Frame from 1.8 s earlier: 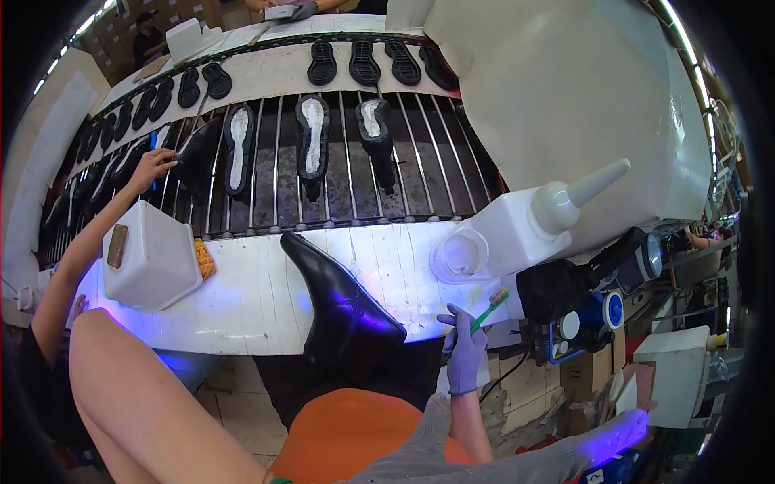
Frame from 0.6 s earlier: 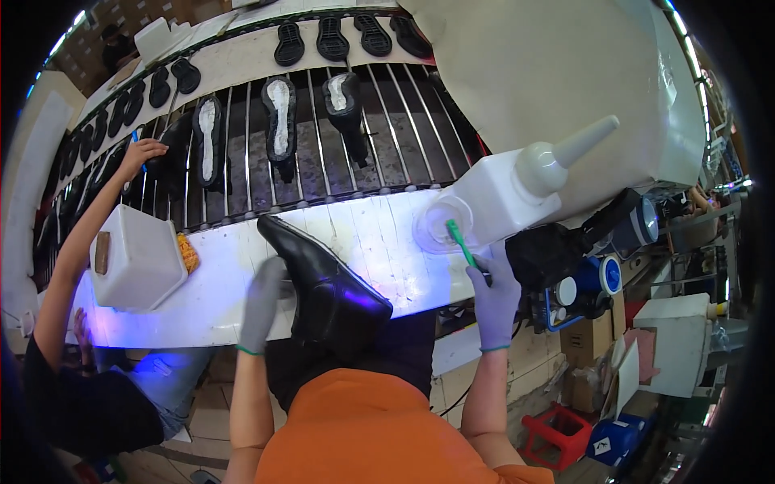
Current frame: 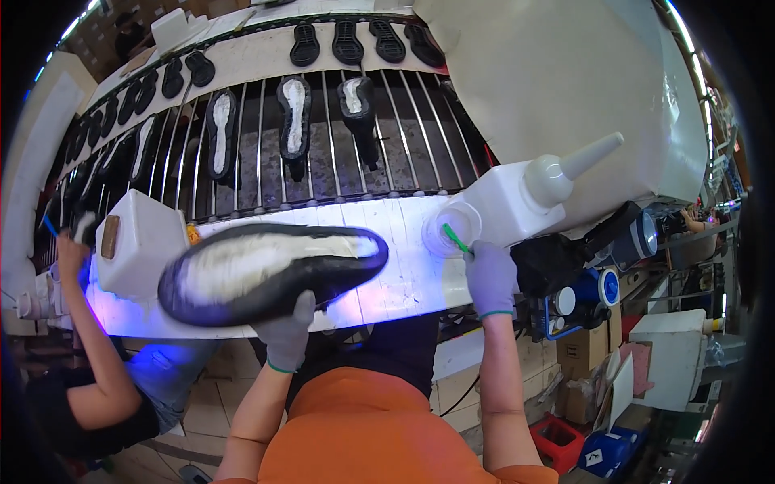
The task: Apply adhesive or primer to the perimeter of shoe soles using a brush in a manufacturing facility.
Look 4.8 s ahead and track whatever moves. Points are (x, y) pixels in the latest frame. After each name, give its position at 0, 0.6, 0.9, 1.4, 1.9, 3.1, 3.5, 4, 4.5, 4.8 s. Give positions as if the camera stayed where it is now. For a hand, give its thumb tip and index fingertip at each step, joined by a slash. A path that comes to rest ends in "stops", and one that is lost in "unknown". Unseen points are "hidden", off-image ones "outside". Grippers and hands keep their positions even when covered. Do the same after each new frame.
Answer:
black ankle boot: (274, 273) (333, 303) (343, 303) (351, 306) (348, 304) (350, 305) (343, 300) (341, 307) (348, 321) (355, 289)
green toothbrush: (457, 238) (453, 226) (364, 329) (376, 285) (388, 231) (364, 345) (382, 296) (369, 312) (367, 338) (359, 290)
left hand: (310, 294)/(278, 269) (334, 303)/(313, 272) (358, 308)/(308, 292) (361, 307)/(323, 301) (360, 307)/(322, 304) (365, 318)/(326, 304) (368, 303)/(313, 287) (360, 304)/(322, 273) (363, 357)/(353, 271) (347, 343)/(359, 296)
right hand: (468, 254)/(475, 252) (457, 256)/(445, 248) (391, 341)/(383, 317) (396, 307)/(392, 288) (412, 254)/(411, 241) (397, 353)/(383, 334) (407, 323)/(402, 305) (401, 333)/(392, 310) (401, 346)/(389, 320) (410, 292)/(390, 269)

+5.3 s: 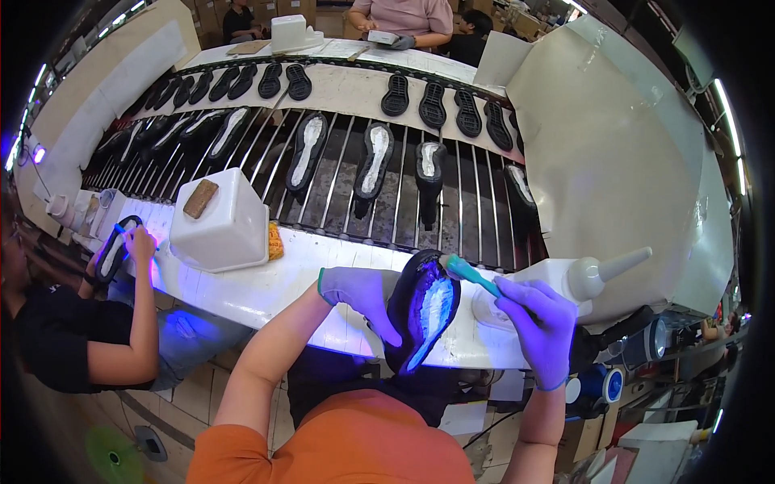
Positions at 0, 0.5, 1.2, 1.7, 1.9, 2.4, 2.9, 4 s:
black ankle boot: (421, 311) (420, 324) (374, 275) (383, 344) (388, 347) (398, 352) stops
green toothbrush: (472, 276) (455, 296) (501, 316) (508, 316) (510, 313) (426, 362) (423, 327) (417, 298)
left hand: (398, 344)/(420, 320) (388, 362)/(415, 329) (357, 289)/(370, 269) (365, 309)/(397, 322) (370, 312)/(399, 325) (383, 317)/(403, 324) (387, 318)/(403, 324) (393, 318)/(406, 323)
right hand: (497, 307)/(498, 283) (491, 323)/(492, 298) (506, 337)/(511, 325) (509, 335)/(506, 326) (513, 330)/(504, 317) (450, 370)/(445, 354) (445, 339)/(443, 328) (438, 305)/(436, 298)

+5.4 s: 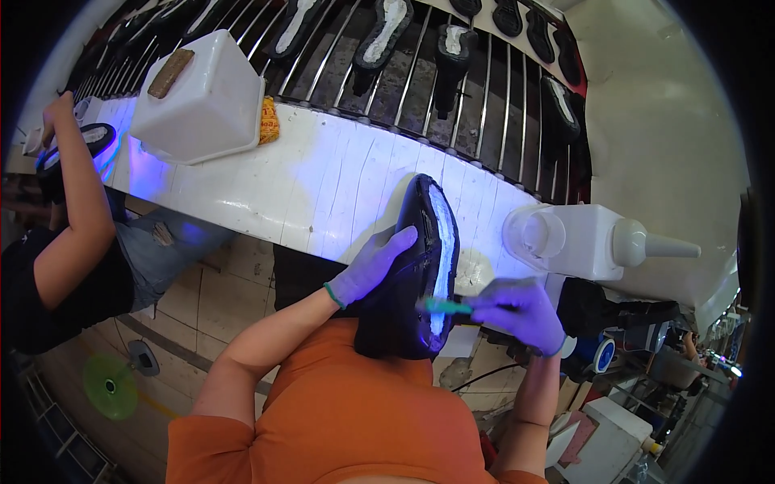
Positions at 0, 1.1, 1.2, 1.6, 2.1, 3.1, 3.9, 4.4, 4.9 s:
black ankle boot: (414, 271) (408, 287) (402, 294) (400, 320) (398, 333) (406, 288) (410, 287) (412, 178) (367, 176)
green toothbrush: (446, 306) (449, 331) (448, 334) (444, 317) (458, 322) (454, 287) (544, 253) (506, 203) (475, 211)
left hand: (411, 230)/(425, 237) (431, 230)/(442, 248) (433, 235)/(445, 252) (462, 317)/(473, 303) (457, 347)/(462, 331) (441, 233)/(466, 243) (446, 288)/(472, 268) (341, 139)/(391, 118) (282, 162)/(316, 115)
right hand: (477, 313)/(472, 298) (482, 331)/(472, 314) (482, 333)/(471, 313) (479, 318)/(467, 296) (489, 308)/(476, 293) (497, 301)/(488, 274) (545, 278)/(530, 265) (438, 272)/(484, 207) (428, 298)/(449, 229)

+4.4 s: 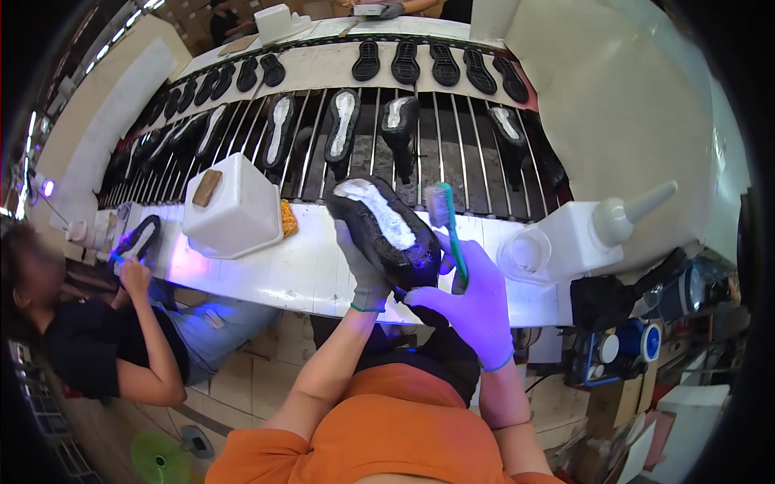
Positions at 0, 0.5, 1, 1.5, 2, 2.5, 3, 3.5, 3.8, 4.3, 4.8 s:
black ankle boot: (387, 236) (346, 243) (317, 247) (315, 249) (359, 249) (393, 254) (385, 255) (392, 282) (408, 321) (417, 292) (402, 231)
green toothbrush: (451, 230) (432, 244) (431, 250) (430, 252) (484, 226) (532, 266) (527, 268) (527, 251) (456, 276) (484, 210) (529, 249)
left hand: (336, 222)/(370, 197) (296, 245)/(316, 208) (262, 260)/(288, 219) (262, 261)/(290, 218) (320, 225)/(343, 203) (354, 216)/(388, 207) (357, 219)/(389, 224) (394, 239)/(419, 259) (467, 302)/(460, 308) (420, 249)/(438, 245) (375, 200)/(394, 199)
right hand: (412, 295)/(438, 240) (410, 315)/(419, 264) (414, 320)/(431, 308) (415, 311)/(422, 306) (461, 256)/(447, 256) (529, 284)/(516, 291) (527, 289)/(524, 287) (532, 266)/(521, 258) (489, 283)/(474, 261) (502, 236)/(499, 220) (531, 278)/(532, 270)

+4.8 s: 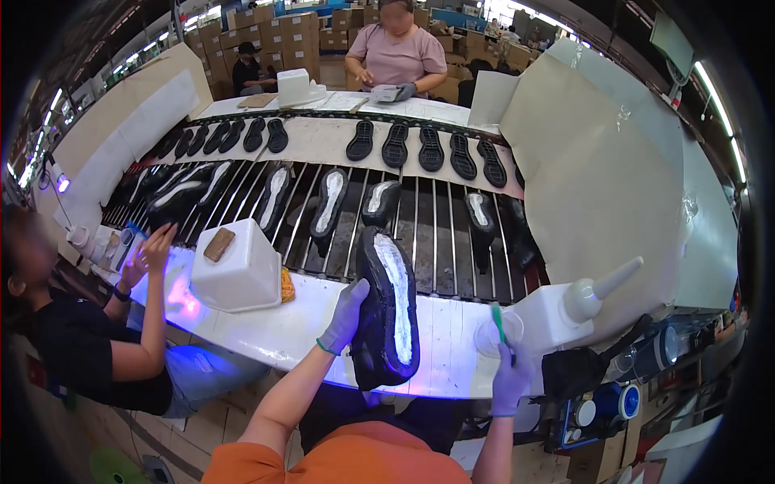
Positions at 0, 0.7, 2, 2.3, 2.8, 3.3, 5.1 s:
black ankle boot: (385, 309) (430, 340) (400, 211) stops
green toothbrush: (500, 329) (499, 358) stops
black ankle boot: (518, 232) (518, 232) (518, 232) (518, 232) (514, 231) (516, 232) (370, 321)
left hand: (363, 280)/(381, 280) (408, 328)/(414, 316) (388, 364)/(393, 354) (391, 374)/(395, 365) (398, 379)/(402, 369) (407, 378)/(410, 369) (348, 355)/(351, 329)
right hand: (500, 355)/(502, 347) (419, 391)/(437, 367) (506, 211)/(508, 208) (542, 196)/(538, 201) (516, 238)/(538, 225) (520, 242)/(545, 236) (421, 311)/(402, 281)

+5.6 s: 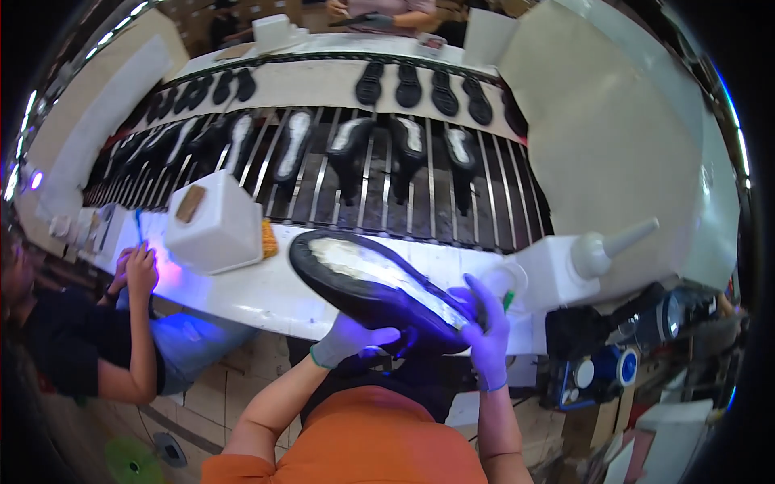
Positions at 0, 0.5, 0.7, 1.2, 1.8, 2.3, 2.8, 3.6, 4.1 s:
green toothbrush: (507, 300) (501, 311) (517, 307) (505, 298) (519, 279) (422, 350) (445, 296) (451, 277) (429, 344)
black ankle boot: (381, 293) (347, 303) (353, 309) (374, 316) (397, 332) (408, 337) stops
left hand: (393, 334)/(390, 290) (379, 330)/(364, 294) (390, 336)/(373, 296) (391, 350)/(379, 313) (419, 350)/(379, 313) (413, 345)/(391, 328) (424, 360)/(393, 336) (425, 357)/(394, 336) (429, 357)/(394, 328)
right hand: (457, 326)/(475, 278) (494, 333)/(503, 328) (510, 331)/(516, 325) (514, 314)/(519, 308) (512, 309)/(505, 296) (440, 365)/(440, 348) (457, 314)/(459, 308) (463, 303)/(463, 298) (450, 357)/(449, 343)

